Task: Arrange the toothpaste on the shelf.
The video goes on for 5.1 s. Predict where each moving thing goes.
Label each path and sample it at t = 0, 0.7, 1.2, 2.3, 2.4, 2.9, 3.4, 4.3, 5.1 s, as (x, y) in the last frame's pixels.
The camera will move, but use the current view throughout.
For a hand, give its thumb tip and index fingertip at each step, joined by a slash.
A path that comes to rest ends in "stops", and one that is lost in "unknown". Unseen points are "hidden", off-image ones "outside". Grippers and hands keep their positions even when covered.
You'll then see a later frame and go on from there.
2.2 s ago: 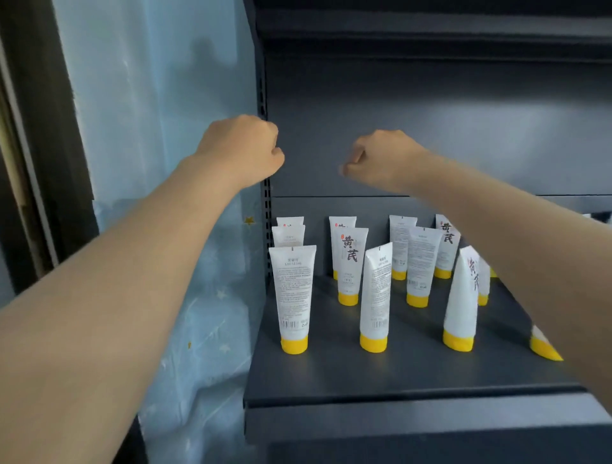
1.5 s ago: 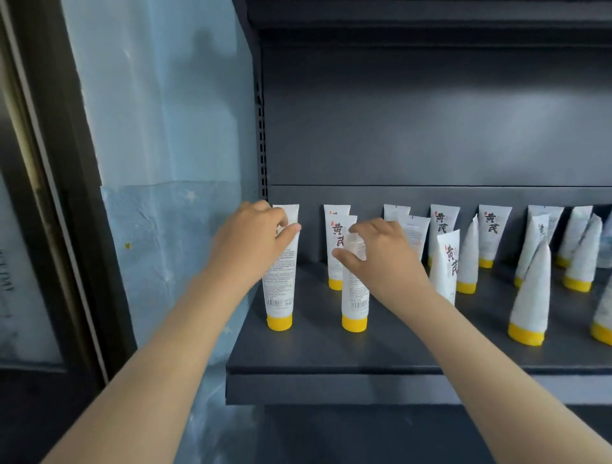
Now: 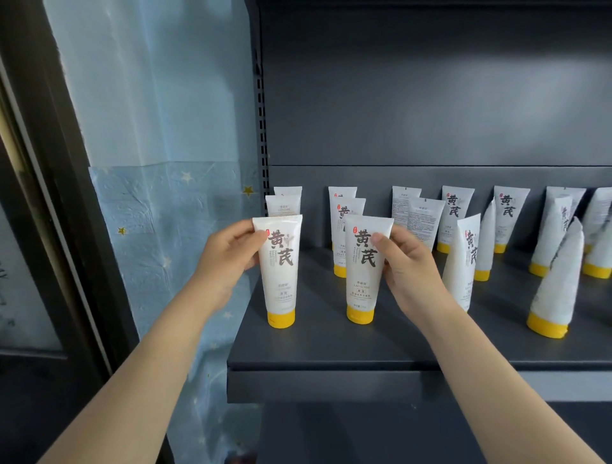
white tube with yellow cap: (364, 269) (365, 269) (367, 269) (379, 261) stops
white tube with yellow cap: (342, 236) (342, 236) (342, 236) (342, 236) (342, 236) (342, 236) (342, 236) (342, 236) (337, 222)
left hand: (262, 232)/(274, 225) (279, 285)/(280, 265) (283, 283)/(283, 263) (219, 230)/(204, 232) (216, 189)/(201, 193) (211, 117)/(209, 124) (272, 139)/(267, 142) (293, 171)/(290, 176) (295, 202)/(298, 201)
right hand: (372, 236)/(362, 225) (360, 274)/(357, 261) (360, 274)/(361, 259) (419, 224)/(435, 218) (423, 192)/(442, 193) (422, 140)/(440, 144) (361, 157)/(379, 158) (328, 190)/(334, 193) (330, 204)/(336, 211)

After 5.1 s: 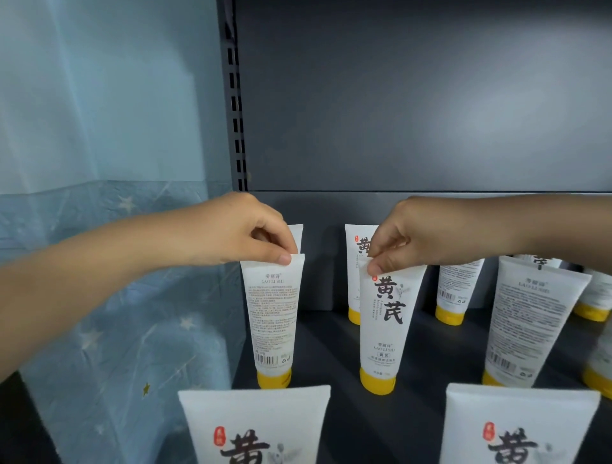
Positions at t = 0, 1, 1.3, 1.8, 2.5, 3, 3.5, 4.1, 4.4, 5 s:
white tube with yellow cap: (385, 325) (384, 329) (386, 329) (397, 336) (390, 339) (393, 344) outside stops
left hand: (293, 264)/(300, 264) (282, 281)/(278, 284) (269, 276)/(304, 245) (286, 285)/(295, 276) (285, 286)/(294, 276) (283, 284)/(284, 275) (304, 193)/(282, 190) (355, 20)/(299, 45) unknown
right hand: (359, 270)/(368, 280) (358, 272)/(366, 279) (366, 282)/(372, 283) (391, 299)/(384, 293) (379, 300)/(384, 292) (381, 300)/(384, 295) (384, 232)/(406, 231) outside unknown

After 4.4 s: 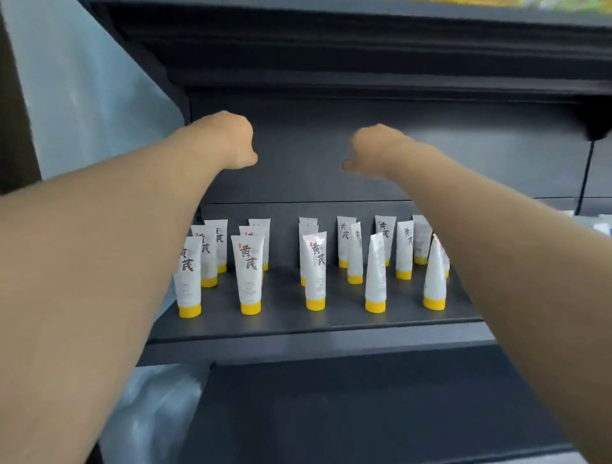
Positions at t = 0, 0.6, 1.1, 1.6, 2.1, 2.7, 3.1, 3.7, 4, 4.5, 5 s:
left hand: (244, 155)/(234, 159) (342, 179)/(321, 187) (340, 210)/(329, 210) (330, 235)/(320, 214) (322, 254)/(312, 244) (316, 257)/(316, 253) (316, 263)/(316, 258) (315, 272)/(313, 266) (316, 274)/(311, 267) (314, 298)/(306, 291) (313, 244)/(298, 246)
right hand: (344, 163)/(361, 161) (392, 189)/(407, 184) (368, 208)/(373, 200) (361, 246)/(369, 228) (361, 257)/(372, 227) (378, 254)/(374, 247) (381, 256)/(373, 254) (374, 276)/(371, 269) (373, 278)/(370, 269) (377, 292)/(376, 285) (409, 270)/(414, 264)

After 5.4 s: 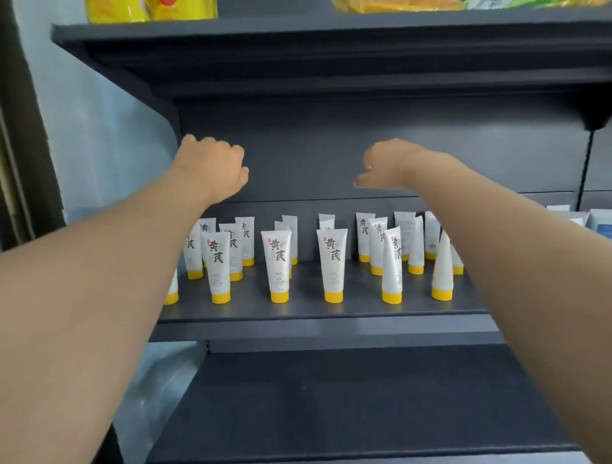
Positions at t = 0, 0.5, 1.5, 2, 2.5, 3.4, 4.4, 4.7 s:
white tube with yellow cap: (326, 218) (326, 218) (326, 218) (319, 231) stops
left hand: (244, 159)/(226, 154) (270, 150)/(260, 143) (297, 204)/(289, 204) (302, 215)/(284, 216) (286, 221)/(290, 220) (289, 222)/(290, 218) (288, 193)/(282, 192) (284, 163)/(276, 164)
right hand: (354, 177)/(372, 174) (337, 168)/(347, 161) (319, 216)/(322, 213) (327, 221)/(327, 218) (329, 221)/(329, 216) (323, 224)/(326, 219) (316, 204)/(327, 203) (322, 176)/(329, 171)

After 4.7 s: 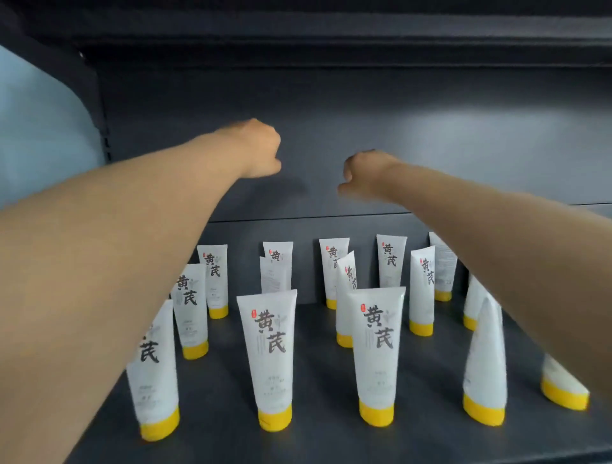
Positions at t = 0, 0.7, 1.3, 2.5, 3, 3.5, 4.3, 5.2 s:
white tube with yellow cap: (273, 276) (273, 276) (273, 276) (275, 282) (276, 281) (279, 282) (279, 282) (328, 337)
white tube with yellow cap: (345, 298) (345, 298) (345, 298) (344, 300) (349, 299) (351, 299) (345, 299) (368, 309)
left hand: (275, 162)/(262, 164) (273, 134)/(246, 143) (286, 214)/(273, 217) (292, 256)/(274, 264) (278, 263)/(283, 259) (283, 275)/(288, 269) (280, 278)/(283, 269) (549, 92)/(516, 123)
right hand: (337, 184)/(346, 176) (388, 169)/(405, 159) (327, 229)/(335, 216) (325, 268)/(330, 265) (329, 267)/(335, 266) (343, 273)/(342, 264) (339, 274)/(344, 265) outside

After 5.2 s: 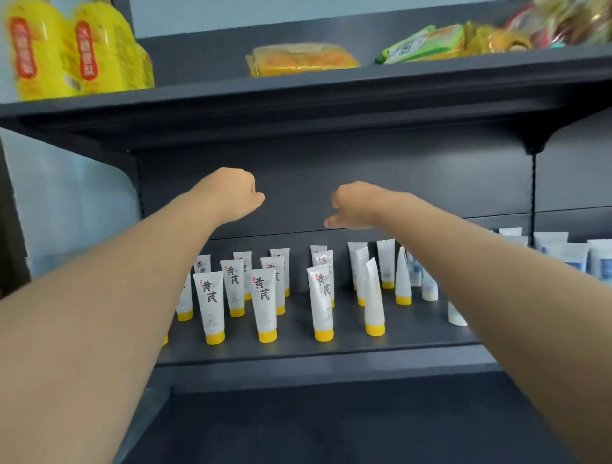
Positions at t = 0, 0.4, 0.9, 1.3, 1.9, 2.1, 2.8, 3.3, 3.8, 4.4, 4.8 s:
left hand: (257, 192)/(245, 202) (294, 230)/(277, 236) (466, 211)/(396, 201) outside/(590, 163) outside/(589, 232) (598, 261)/(551, 246) (579, 241)/(549, 233) (584, 239)/(562, 238) (582, 258)/(564, 240) (580, 293)/(570, 279) (570, 295)/(559, 283)
right hand: (329, 218)/(341, 213) (414, 234)/(434, 226) outside outside outside outside outside (596, 249)/(586, 235) (597, 260)/(600, 244) outside/(598, 271) outside/(605, 276)

